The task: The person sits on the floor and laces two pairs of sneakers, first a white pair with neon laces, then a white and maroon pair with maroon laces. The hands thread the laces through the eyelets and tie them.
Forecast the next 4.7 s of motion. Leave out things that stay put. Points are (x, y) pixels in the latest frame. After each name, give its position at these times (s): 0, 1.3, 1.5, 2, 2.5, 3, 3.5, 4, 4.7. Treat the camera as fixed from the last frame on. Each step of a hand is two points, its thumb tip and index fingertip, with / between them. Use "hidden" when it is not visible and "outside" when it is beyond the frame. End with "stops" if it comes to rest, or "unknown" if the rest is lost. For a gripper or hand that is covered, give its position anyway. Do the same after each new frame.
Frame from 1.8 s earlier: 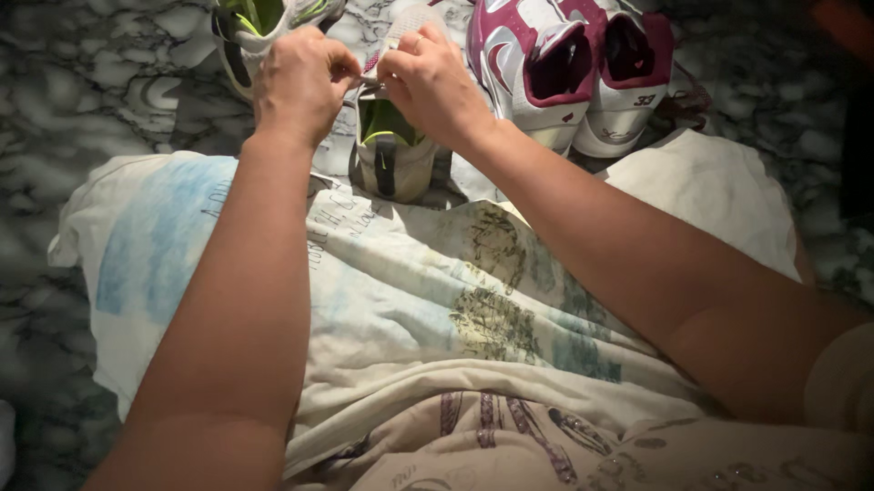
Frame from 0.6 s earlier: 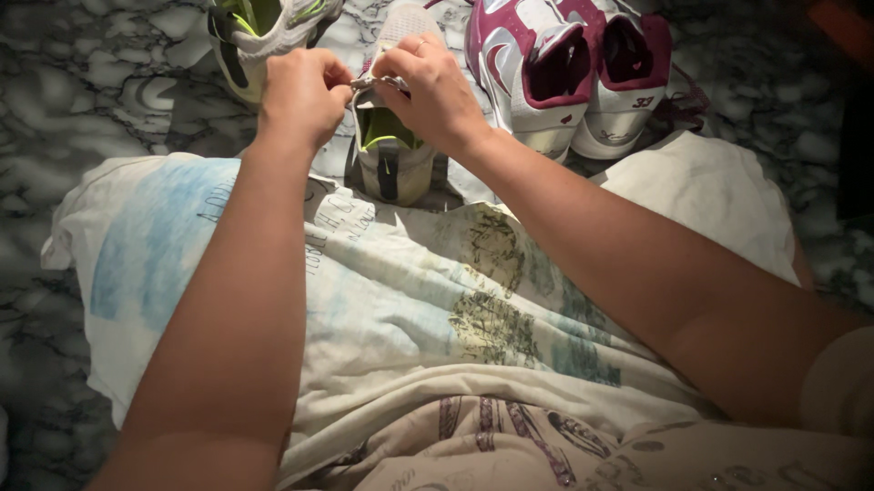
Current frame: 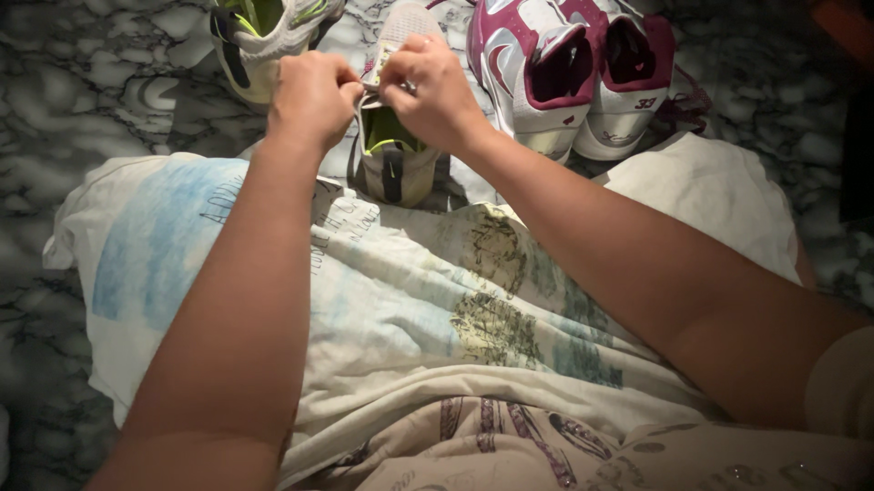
left hand: (363, 83)/(358, 80) (349, 104)/(347, 93) (347, 96)/(341, 93) (339, 94)/(339, 90) (360, 95)/(360, 89) (358, 91)/(356, 87) (357, 92)/(353, 99) (365, 96)/(362, 108) (360, 96)/(356, 110)
right hand: (389, 88)/(391, 87) (383, 91)/(386, 88) (378, 96)/(374, 82) (380, 89)/(375, 85) (384, 96)/(376, 89) (409, 77)/(396, 68) (396, 87)/(400, 91) (419, 76)/(420, 84) (389, 95)/(390, 87)

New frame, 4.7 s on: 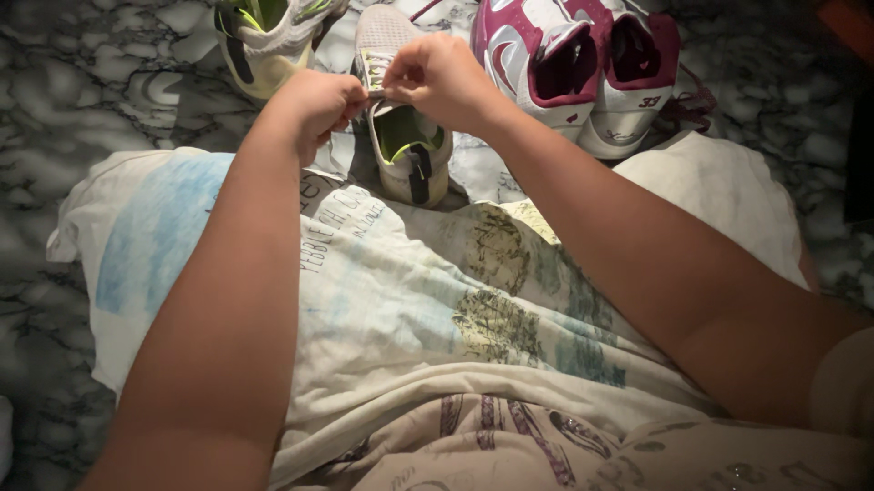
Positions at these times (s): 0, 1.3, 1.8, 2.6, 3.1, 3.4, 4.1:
left hand: (361, 94)/(358, 107) (360, 108)/(356, 88) (363, 102)/(359, 85) (355, 104)/(356, 87) (360, 111)/(358, 92) (365, 113)/(363, 90) (365, 106)/(361, 95)
right hand: (391, 92)/(392, 84) (400, 88)/(395, 72) (412, 68)/(408, 72) (408, 89)/(408, 84) (399, 91)/(399, 83) (418, 77)/(431, 67) (389, 96)/(391, 87)

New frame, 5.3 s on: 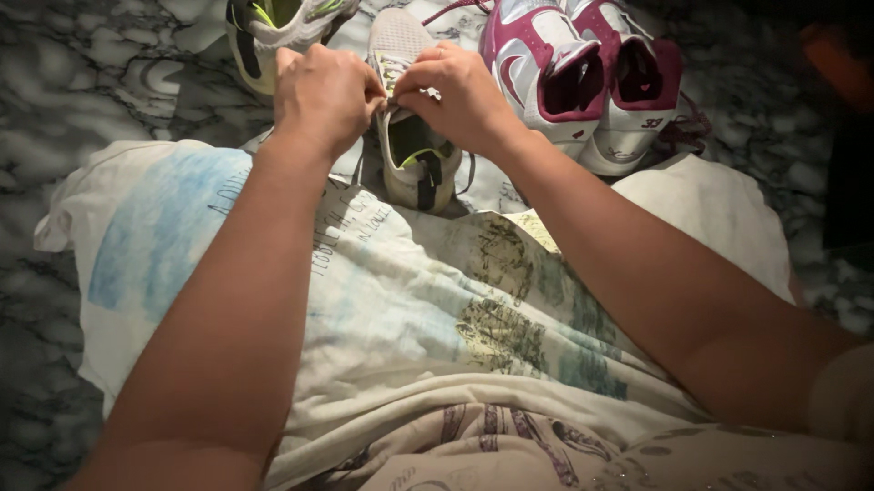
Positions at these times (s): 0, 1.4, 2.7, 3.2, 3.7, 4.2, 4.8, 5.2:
white shoelace: (391, 93) (400, 93) (418, 79) (417, 14) (413, 23) (413, 36) (430, 63) (450, 45)
left hand: (384, 102)/(379, 99) (391, 99)/(386, 93) (416, 61)/(408, 40) outside outside outside outside/(392, 9) (409, 25)/(407, 25)
right hand: (404, 103)/(401, 92) (418, 106)/(417, 95) (424, 70)/(424, 76) (483, 24)/(476, 38) (480, 33)/(473, 47) (477, 36)/(470, 57) outside/(478, 1) (518, 16)/(484, 27)

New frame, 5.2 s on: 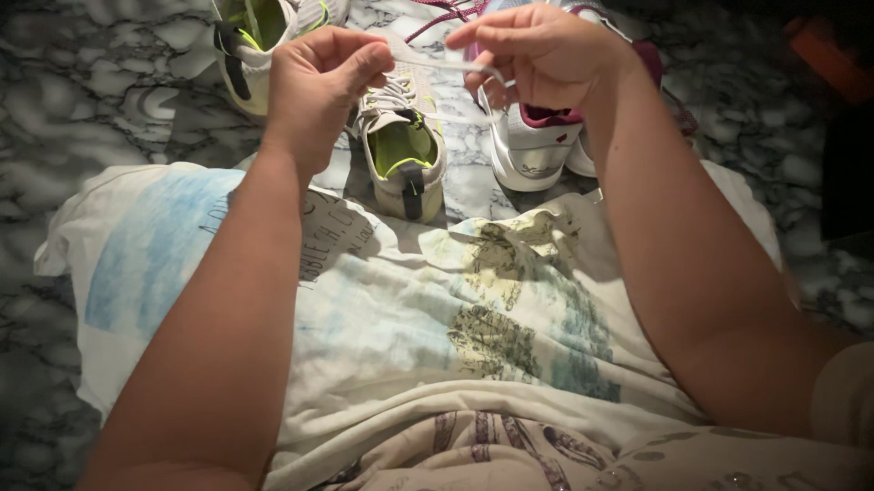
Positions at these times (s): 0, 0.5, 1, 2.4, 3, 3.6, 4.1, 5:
white shoelace: (426, 63) (414, 86) (390, 102) (390, 120) (385, 121) (383, 114) (374, 118) (361, 118)
left hand: (384, 46)/(383, 47) (418, 77)/(416, 70) (369, 111)/(367, 98) (378, 133)/(376, 124) (376, 135)/(379, 124) (365, 129)/(363, 118) (337, 133)/(338, 129) (272, 155)/(241, 139)
right hand: (488, 32)/(458, 44) (425, 63)/(433, 83) (411, 99)/(421, 110) (397, 122)/(408, 137) (393, 121)/(399, 133) (388, 117)/(403, 139) (399, 110)/(411, 130) (405, 76)/(408, 102)

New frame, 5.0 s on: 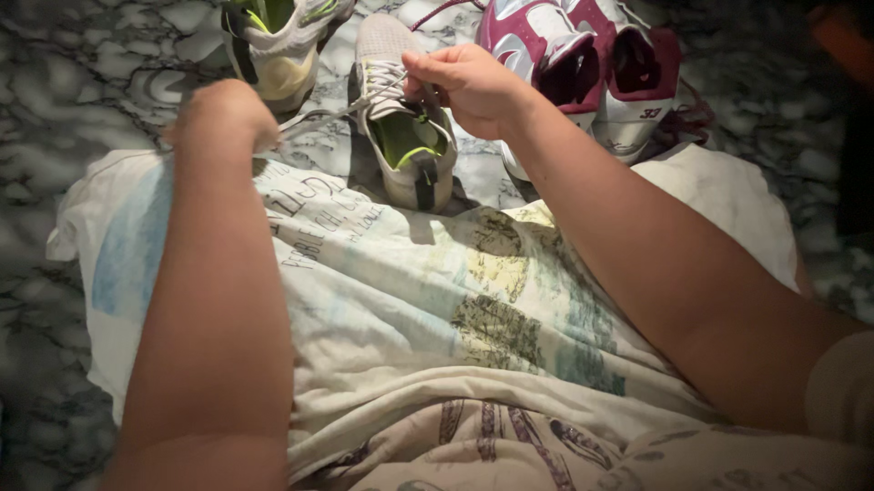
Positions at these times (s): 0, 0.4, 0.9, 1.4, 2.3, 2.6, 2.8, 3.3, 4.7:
white sneaker with neon green lining: (402, 115) (398, 115) (403, 117) (398, 115) (393, 113) (394, 109) (397, 109) (416, 118) (421, 116)
white shoelace: (363, 101) (378, 84) (385, 92) (365, 99) (364, 102) (357, 95) (365, 96) (386, 101) (350, 85)
left hand: (271, 139)/(239, 121) (353, 104)/(361, 97) (359, 128)/(358, 104) (306, 142)/(302, 122) (336, 155)/(330, 132) (331, 97)/(343, 94) (360, 105)/(363, 107) (378, 116)/(381, 111) outside
right hand: (410, 57)/(412, 85) (414, 49)/(404, 73) (416, 48)/(404, 79) (399, 67)/(396, 89) (420, 119)/(419, 90) (424, 118)/(416, 90) (429, 112)/(421, 88) (452, 97)/(446, 78) (456, 113)/(451, 91)

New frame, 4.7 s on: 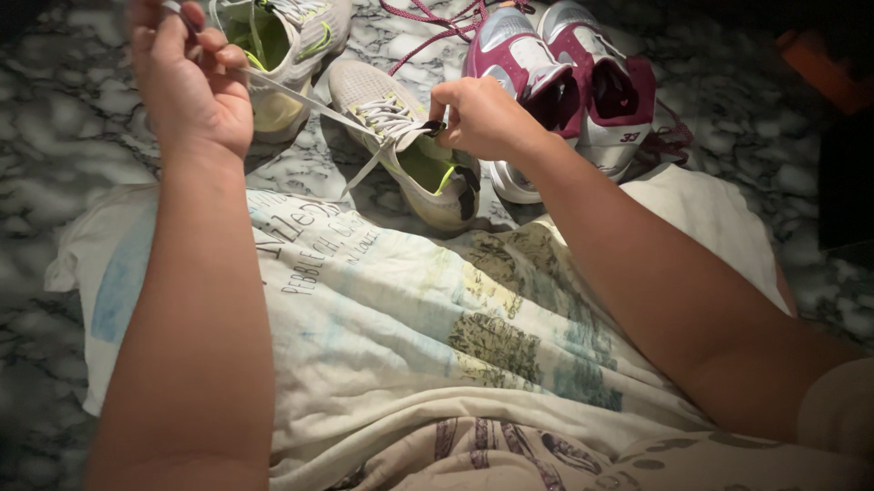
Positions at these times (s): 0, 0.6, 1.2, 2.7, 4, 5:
white shoelace: (341, 119) (353, 153) (393, 111) (413, 123) (423, 136) (423, 112)
left hand: (179, 21)/outside (248, 11)/outside (385, 54)/(384, 6) (400, 120)/(392, 114) (410, 126)/(403, 120) (412, 113)/(405, 112)
right hand: (443, 142)/(438, 121) (425, 121)/(424, 107) (409, 82)/(402, 82) (445, 129)/(441, 125) (440, 133)/(433, 124) (435, 111)/(444, 105)

